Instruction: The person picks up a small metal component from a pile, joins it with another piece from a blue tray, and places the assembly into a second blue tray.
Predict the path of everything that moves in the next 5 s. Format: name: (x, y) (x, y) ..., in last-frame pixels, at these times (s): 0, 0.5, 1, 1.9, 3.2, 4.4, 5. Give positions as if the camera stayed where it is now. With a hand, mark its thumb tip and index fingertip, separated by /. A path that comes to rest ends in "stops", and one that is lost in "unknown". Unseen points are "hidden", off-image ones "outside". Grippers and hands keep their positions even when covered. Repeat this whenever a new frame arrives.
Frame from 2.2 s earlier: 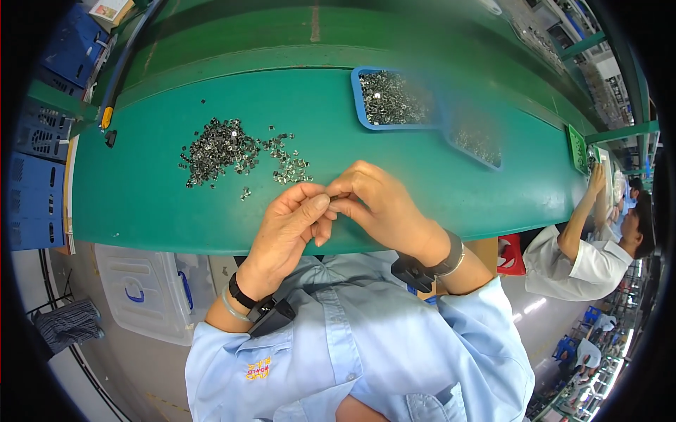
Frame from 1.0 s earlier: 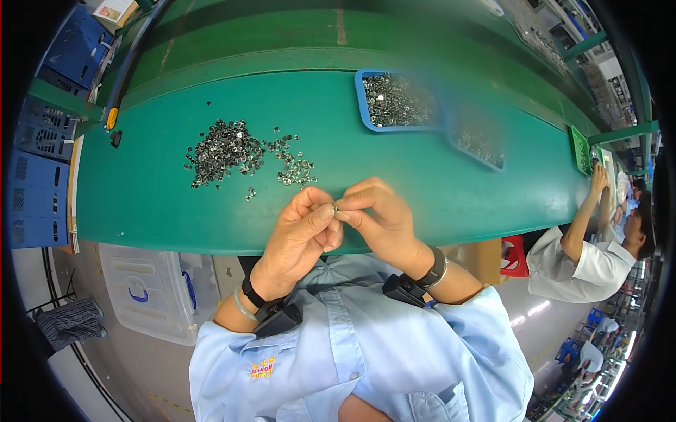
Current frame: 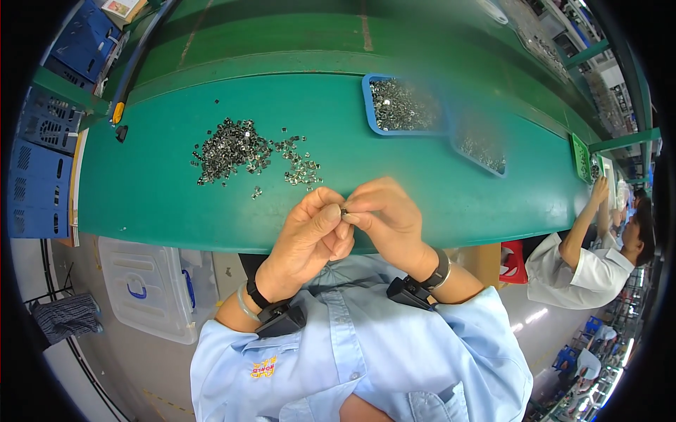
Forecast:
small dark metal component: hidden hidden hidden hidden (315, 167) (346, 204) (345, 213)
left hand: (328, 204)/(344, 207) (332, 202)/(340, 207) (335, 202)/(341, 209) (337, 202)/(340, 209) (304, 192)/(313, 192) (335, 199)/(340, 208) (330, 205)/(340, 213)
right hand: (347, 215)/(350, 207) (349, 213)/(352, 205) (350, 214)/(354, 207) (349, 213)/(354, 206) (326, 171)/(323, 160) (350, 211)/(353, 201) (349, 217)/(352, 208)

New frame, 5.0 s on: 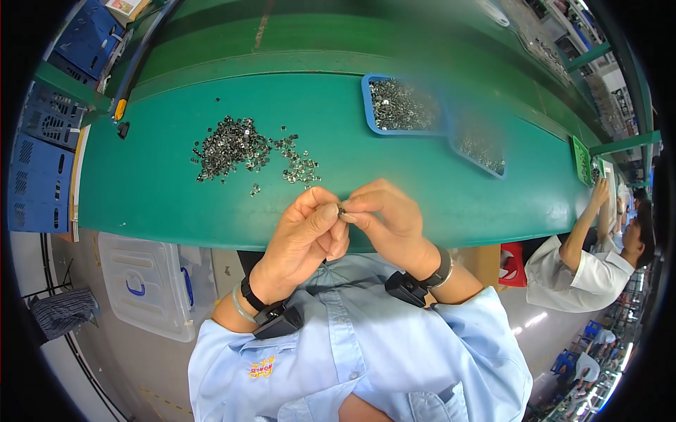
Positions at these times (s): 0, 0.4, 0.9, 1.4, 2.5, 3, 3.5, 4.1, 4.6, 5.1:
left hand: (327, 203)/(337, 211) (329, 204)/(336, 211) (312, 199)/(322, 204) (310, 204)/(323, 206) (329, 191)/(339, 198) (329, 197)/(336, 204) (325, 194)/(333, 202) (320, 200)/(329, 204) (319, 191)/(332, 208) (317, 209)/(328, 217)
right hand: (346, 215)/(349, 206) (347, 217)/(348, 209) (409, 118)/(413, 110) (295, 129)/(289, 122) (346, 203)/(347, 191) (344, 209)/(345, 200) (343, 204)/(345, 196) (338, 213)/(340, 205) (344, 207)/(345, 200) (406, 108)/(407, 100)

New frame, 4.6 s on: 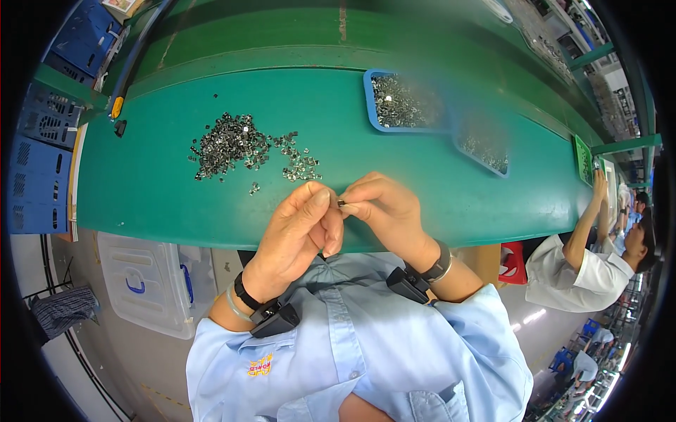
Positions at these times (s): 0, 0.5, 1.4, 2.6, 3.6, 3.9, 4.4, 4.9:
small dark metal component: hidden hidden (335, 199) (342, 206) (343, 209) (340, 213) (352, 199) hidden
left hand: (320, 192)/(333, 208) (318, 209)/(329, 217) (325, 192)/(339, 201) (330, 198)/(336, 206) (327, 201)/(340, 206) (327, 205)/(339, 207) (325, 202)/(336, 206) (312, 205)/(322, 208)
right hand: (346, 207)/(347, 201) (409, 106)/(410, 97) (343, 205)/(345, 191) (348, 212)/(350, 203) (348, 214)/(352, 205) (347, 218)/(350, 210) (361, 200)/(365, 193) (327, 146)/(328, 136)

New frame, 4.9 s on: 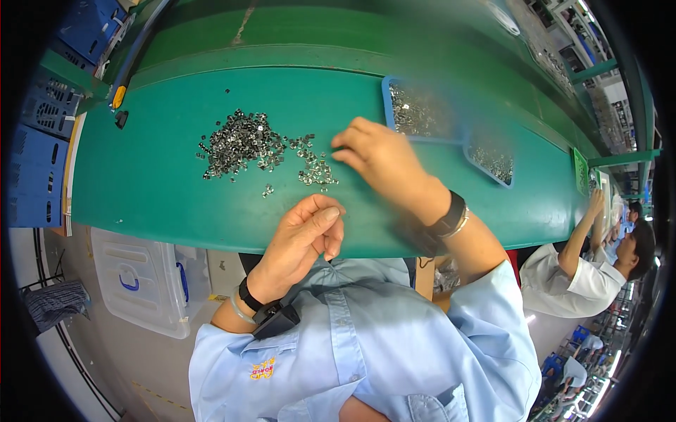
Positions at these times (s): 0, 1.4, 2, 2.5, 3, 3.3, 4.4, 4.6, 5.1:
small dark metal component: hidden hidden hidden hidden hidden hidden (336, 181) (338, 185) (350, 205)
left hand: (331, 210)/(340, 213) (348, 203)/(354, 208) (347, 198)/(351, 206) (347, 208)/(357, 211) (353, 207)/(357, 216) (350, 203)/(356, 214) (307, 197)/(319, 200) (313, 198)/(323, 202) (341, 198)/(349, 208)
right hand: (346, 150)/(347, 140) (362, 215)/(367, 204) (367, 209)/(368, 202) (364, 222)/(368, 214) (367, 219)/(369, 212) (365, 221)/(370, 213) (348, 186)/(346, 175) (347, 190)/(344, 180) (359, 210)/(359, 198)

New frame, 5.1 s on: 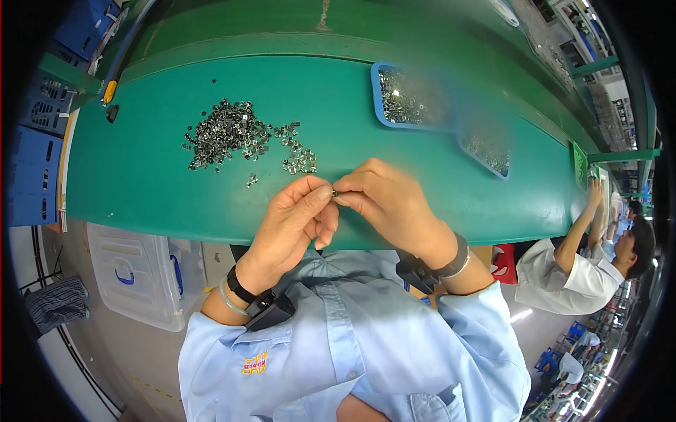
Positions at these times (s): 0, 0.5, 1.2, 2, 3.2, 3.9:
small dark metal component: (334, 194) (337, 198) (333, 195) (340, 207) (342, 212) (343, 207)
left hand: (324, 187)/(333, 198) (324, 192)/(332, 200) (323, 189)/(329, 196) (323, 196)/(332, 203) (328, 197)/(334, 214) (332, 196)/(338, 212)

